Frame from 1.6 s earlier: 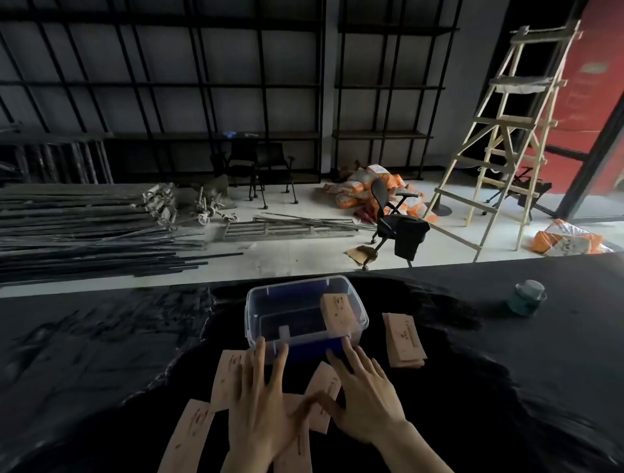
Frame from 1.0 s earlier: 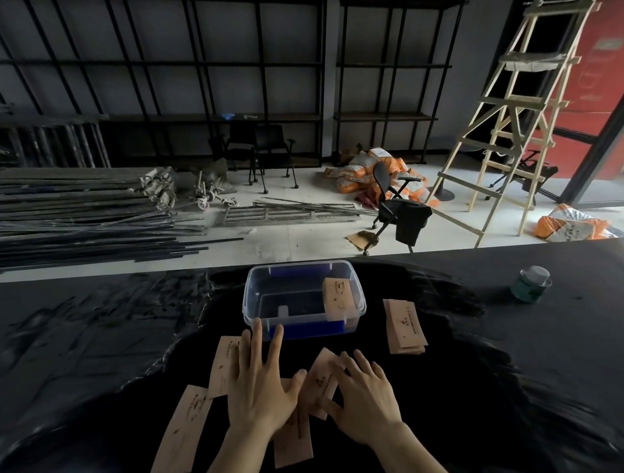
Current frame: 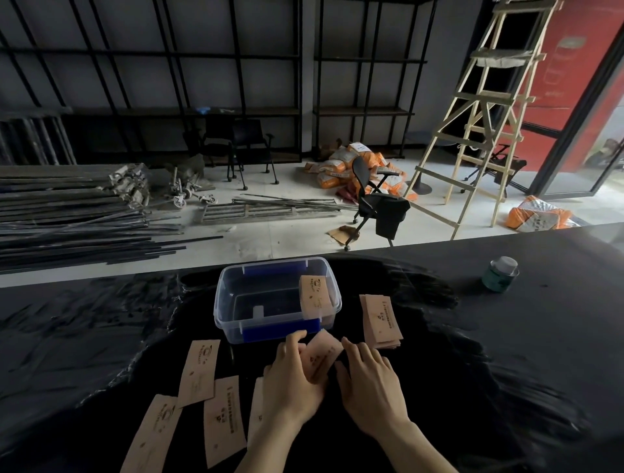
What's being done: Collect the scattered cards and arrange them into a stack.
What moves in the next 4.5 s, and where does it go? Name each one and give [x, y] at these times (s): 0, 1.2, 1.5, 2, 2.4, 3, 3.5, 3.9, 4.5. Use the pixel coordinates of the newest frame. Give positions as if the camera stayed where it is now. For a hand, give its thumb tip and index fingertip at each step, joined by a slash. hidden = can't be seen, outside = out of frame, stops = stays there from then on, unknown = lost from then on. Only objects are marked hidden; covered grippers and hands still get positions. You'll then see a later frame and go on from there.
brown printed card: [321, 355] [299, 374] [298, 385] [273, 386] [268, 387] [275, 381] [276, 383] [274, 381] [249, 381]
brown printed card: [256, 410] [256, 414] [261, 390] hidden hidden hidden hidden hidden hidden
brown printed card: [223, 419] [223, 419] [223, 419] [228, 403] [236, 415] [251, 379] hidden hidden hidden
brown printed card: [199, 372] [199, 372] [199, 372] [199, 372] [199, 372] [199, 372] [209, 364] [214, 381] hidden
left hand: [332, 371]/[306, 329] [269, 399]/[254, 363] [268, 372]/[262, 354] [241, 404]/[213, 380] [216, 410]/[210, 373] [253, 374]/[236, 352] [238, 376]/[222, 370] [221, 392]/[208, 373] [202, 383]/[196, 361]
right hand: [336, 360]/[344, 330] [311, 366]/[306, 354] [305, 369]/[298, 365] [281, 367]/[276, 360] [275, 372]/[266, 369] [282, 366]/[275, 365] [281, 367]/[282, 355] [278, 368]/[279, 356] [260, 365]/[258, 357]

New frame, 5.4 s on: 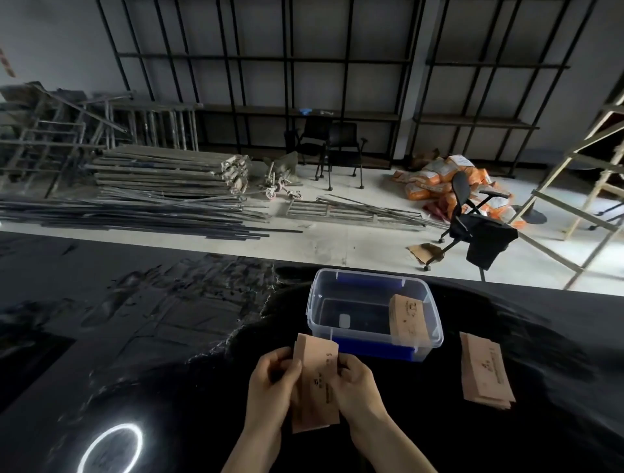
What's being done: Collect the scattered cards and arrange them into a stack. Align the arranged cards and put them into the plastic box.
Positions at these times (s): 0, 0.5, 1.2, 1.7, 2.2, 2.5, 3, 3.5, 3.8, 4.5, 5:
brown printed card: [318, 382] [381, 392] [494, 358] hidden hidden hidden hidden hidden hidden hidden hidden
stack of brown cards: [487, 370] [487, 370] [487, 370] [464, 402] [436, 399] [421, 402] [423, 400] [412, 398] [390, 401] [384, 398] [383, 397]
left hand: [299, 367]/[292, 354] [386, 386]/[363, 368] [488, 360]/[470, 334] [453, 403]/[428, 373] [422, 414]/[425, 373] [409, 430]/[398, 369] [397, 436]/[404, 388] [381, 412]/[404, 363] [382, 418]/[393, 374] [349, 376]/[367, 373] [346, 375]/[361, 375]
right hand: [326, 365]/[324, 361] [388, 389]/[388, 372] [504, 365]/[501, 351] [471, 397]/[478, 383] [438, 425]/[432, 381] [412, 435]/[412, 386] [419, 426]/[420, 384] [414, 369]/[411, 362] [409, 386]/[398, 386] [418, 378]/[405, 392] [416, 377]/[404, 390]

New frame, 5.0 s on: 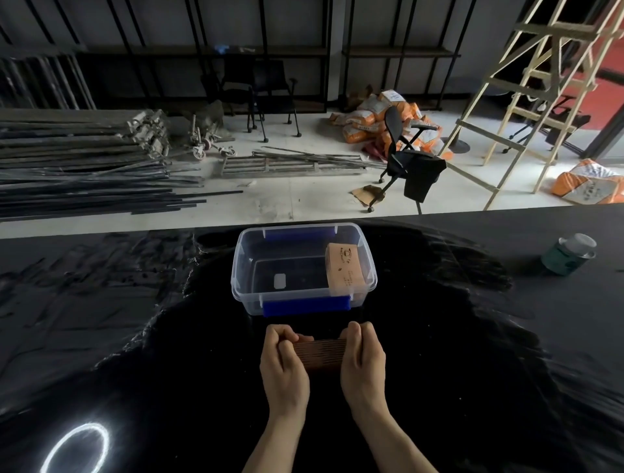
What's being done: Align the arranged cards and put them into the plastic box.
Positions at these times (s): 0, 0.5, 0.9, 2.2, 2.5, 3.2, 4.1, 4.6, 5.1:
stack of brown cards: [319, 355] [329, 355] [328, 340] hidden hidden [313, 352] [284, 255] [263, 246] [282, 259]
left hand: [282, 339]/[296, 336] [316, 368]/[334, 327] [338, 370]/[317, 331] unknown
right hand: [354, 324]/[343, 339] [359, 316]/[343, 332] [357, 311]/[330, 317] unknown

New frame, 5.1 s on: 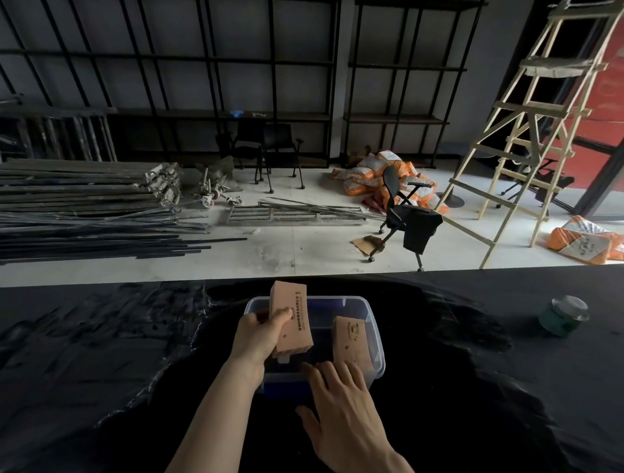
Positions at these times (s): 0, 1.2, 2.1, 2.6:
stack of brown cards: [291, 318] [318, 364] [325, 347] [328, 360]
left hand: [289, 307]/[288, 313] [320, 353]/[302, 353] [348, 347]/[336, 339] [327, 337]/[308, 313]
right hand: [295, 406]/[302, 357] [377, 361]/[390, 329] stops

